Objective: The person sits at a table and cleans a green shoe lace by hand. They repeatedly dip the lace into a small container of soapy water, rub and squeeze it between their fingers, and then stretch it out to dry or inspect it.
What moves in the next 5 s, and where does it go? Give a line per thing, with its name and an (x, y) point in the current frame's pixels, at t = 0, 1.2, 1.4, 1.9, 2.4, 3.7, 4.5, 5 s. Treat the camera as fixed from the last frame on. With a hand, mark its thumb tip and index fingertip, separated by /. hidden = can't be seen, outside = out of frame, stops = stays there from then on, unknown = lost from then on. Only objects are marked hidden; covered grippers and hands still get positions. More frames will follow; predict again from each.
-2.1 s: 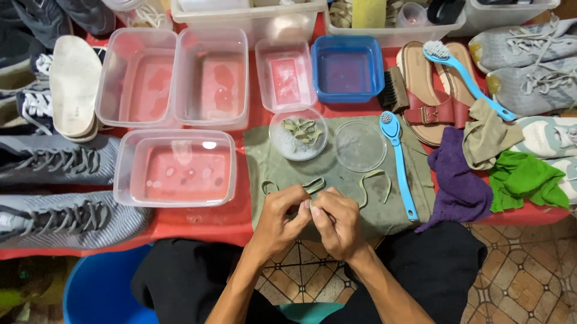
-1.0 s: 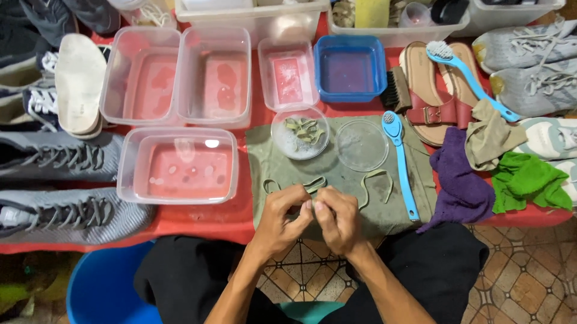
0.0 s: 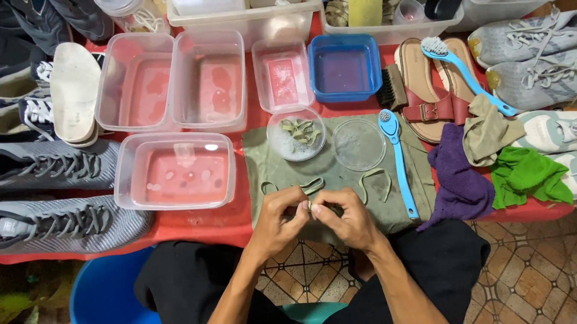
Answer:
green shoelace: (312, 203) (308, 194) (307, 194) (309, 198) (308, 193) (312, 185) (311, 187) (305, 192)
left hand: (308, 199)/(307, 212) (289, 192)/(298, 200) (289, 192)/(297, 196) (301, 196)/(302, 203) (305, 198)/(309, 207) (302, 202)/(298, 214) (301, 200)/(298, 213) (297, 192)/(298, 205)
right hand: (309, 205)/(320, 221) (321, 192)/(320, 206) (319, 194)/(317, 207) (310, 197)/(308, 208) (313, 190)/(308, 202) (310, 204)/(305, 212) (307, 209)/(302, 214) (312, 191)/(311, 201)

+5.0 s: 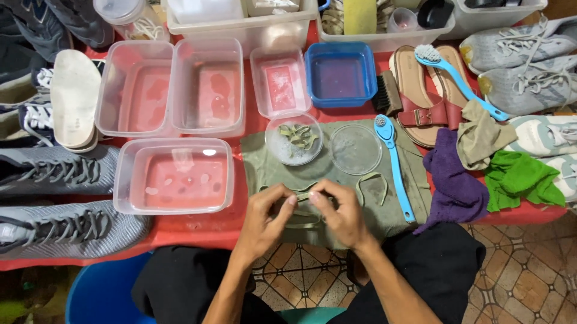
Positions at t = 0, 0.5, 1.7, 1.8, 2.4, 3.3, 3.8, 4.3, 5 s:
green shoelace: (303, 196) (307, 190) (305, 196) (305, 195) (310, 191) (304, 193) (304, 194) (303, 195) (322, 195)
left hand: (295, 196)/(296, 209) (258, 186)/(268, 185) (295, 196)/(302, 188) (295, 195)/(302, 186) (283, 196)/(286, 201) (299, 195)/(298, 191) (299, 198)/(301, 190) (302, 198)/(301, 191) (254, 183)/(263, 171)
right hand: (309, 195)/(309, 204) (350, 173)/(351, 194) (314, 202)/(308, 198) (314, 201)/(308, 198) (336, 190)/(335, 190) (313, 196)/(311, 194) (309, 198)/(311, 191) (307, 201)/(310, 195) (378, 175)/(372, 172)

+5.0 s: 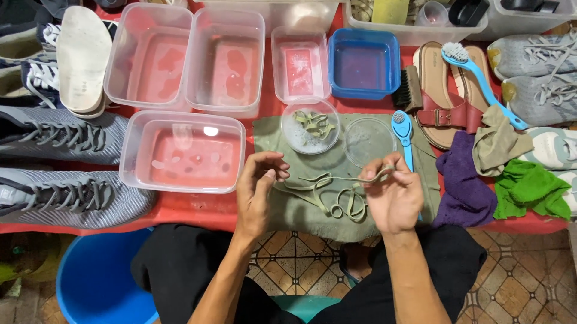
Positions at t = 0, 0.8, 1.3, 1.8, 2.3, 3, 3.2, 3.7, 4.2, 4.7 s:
green shoelace: (335, 187) (362, 192) (371, 179) (378, 180) (374, 177) (374, 175) (374, 175) (370, 178) (339, 192) (333, 192)
left hand: (271, 168)/(280, 157) (310, 203)/(317, 204) (293, 182)/(292, 187) (285, 176)/(286, 188) (282, 173)/(283, 183) (281, 170)/(279, 183) (281, 170)/(278, 183) (281, 179)/(278, 166) (334, 196)/(338, 187) (329, 195)/(330, 190)
right hand: (397, 172)/(390, 169) (460, 165)/(453, 164) (476, 176)/(470, 178) (485, 179)/(483, 184) (479, 176)/(475, 180) (471, 172)/(469, 175) (467, 171)/(465, 175) (443, 163)/(434, 169) (339, 185)/(343, 191) (332, 188)/(334, 187)

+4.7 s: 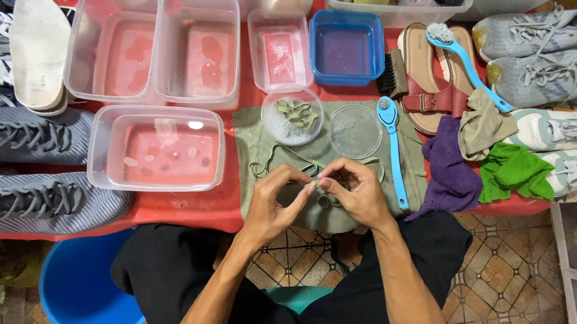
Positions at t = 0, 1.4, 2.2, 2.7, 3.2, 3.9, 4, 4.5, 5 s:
green shoelace: (316, 184) (313, 177) (316, 176) (305, 178) (304, 181) (302, 182) (302, 183) (300, 178) (299, 170)
left hand: (312, 187)/(313, 182) (307, 181)/(302, 181) (304, 180)/(306, 173) (302, 180)/(307, 173) (300, 182)/(304, 174) (299, 183)/(302, 177) (296, 183)/(297, 176) (296, 178)/(297, 173) (298, 173)/(298, 168)
right hand: (315, 180)/(318, 178) (320, 167)/(326, 173) (330, 171)/(324, 179) (310, 181)/(309, 178) (306, 184)/(309, 181) (303, 185)/(307, 176) (303, 184)/(308, 177) (303, 178)/(303, 173) (301, 173)/(303, 167)

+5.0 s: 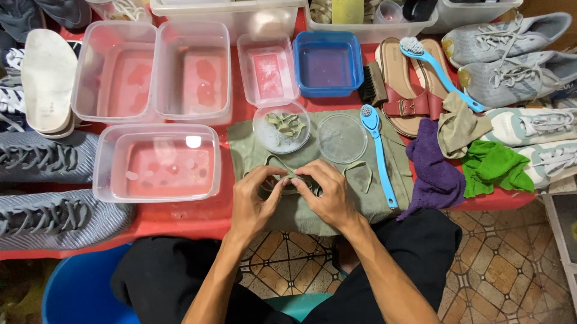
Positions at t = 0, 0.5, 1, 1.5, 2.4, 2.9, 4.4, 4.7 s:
green shoelace: (290, 176) (290, 178) (288, 182) (295, 181) (282, 188) (283, 186) (283, 180) (282, 181)
left hand: (288, 178)/(289, 173) (287, 180)/(287, 174) (286, 183)/(284, 175) (285, 181)/(279, 175) (279, 192)/(275, 188) (272, 178)/(265, 162) (275, 174)/(276, 190) (277, 177)/(281, 187)
right hand: (292, 178)/(294, 173) (293, 178)/(294, 175) (290, 181)/(292, 179) (300, 176)/(296, 173) (266, 138)/(263, 130) (274, 152)/(269, 147) (288, 176)/(290, 182) (285, 176)/(287, 182)

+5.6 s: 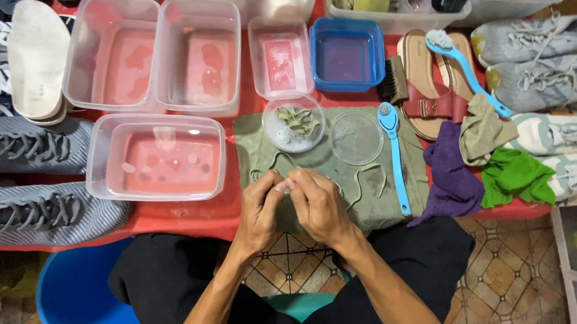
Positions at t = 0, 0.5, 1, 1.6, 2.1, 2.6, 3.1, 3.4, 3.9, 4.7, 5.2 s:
right hand: (287, 181)/(289, 191) (290, 189)/(282, 197) (285, 196)/(278, 206) (294, 187)/(283, 196) (288, 193)/(280, 205) (284, 196)/(275, 205) (290, 194)/(278, 203) (291, 181)/(286, 198) (290, 182)/(284, 195) (284, 191)/(278, 202) (283, 194)/(277, 204)

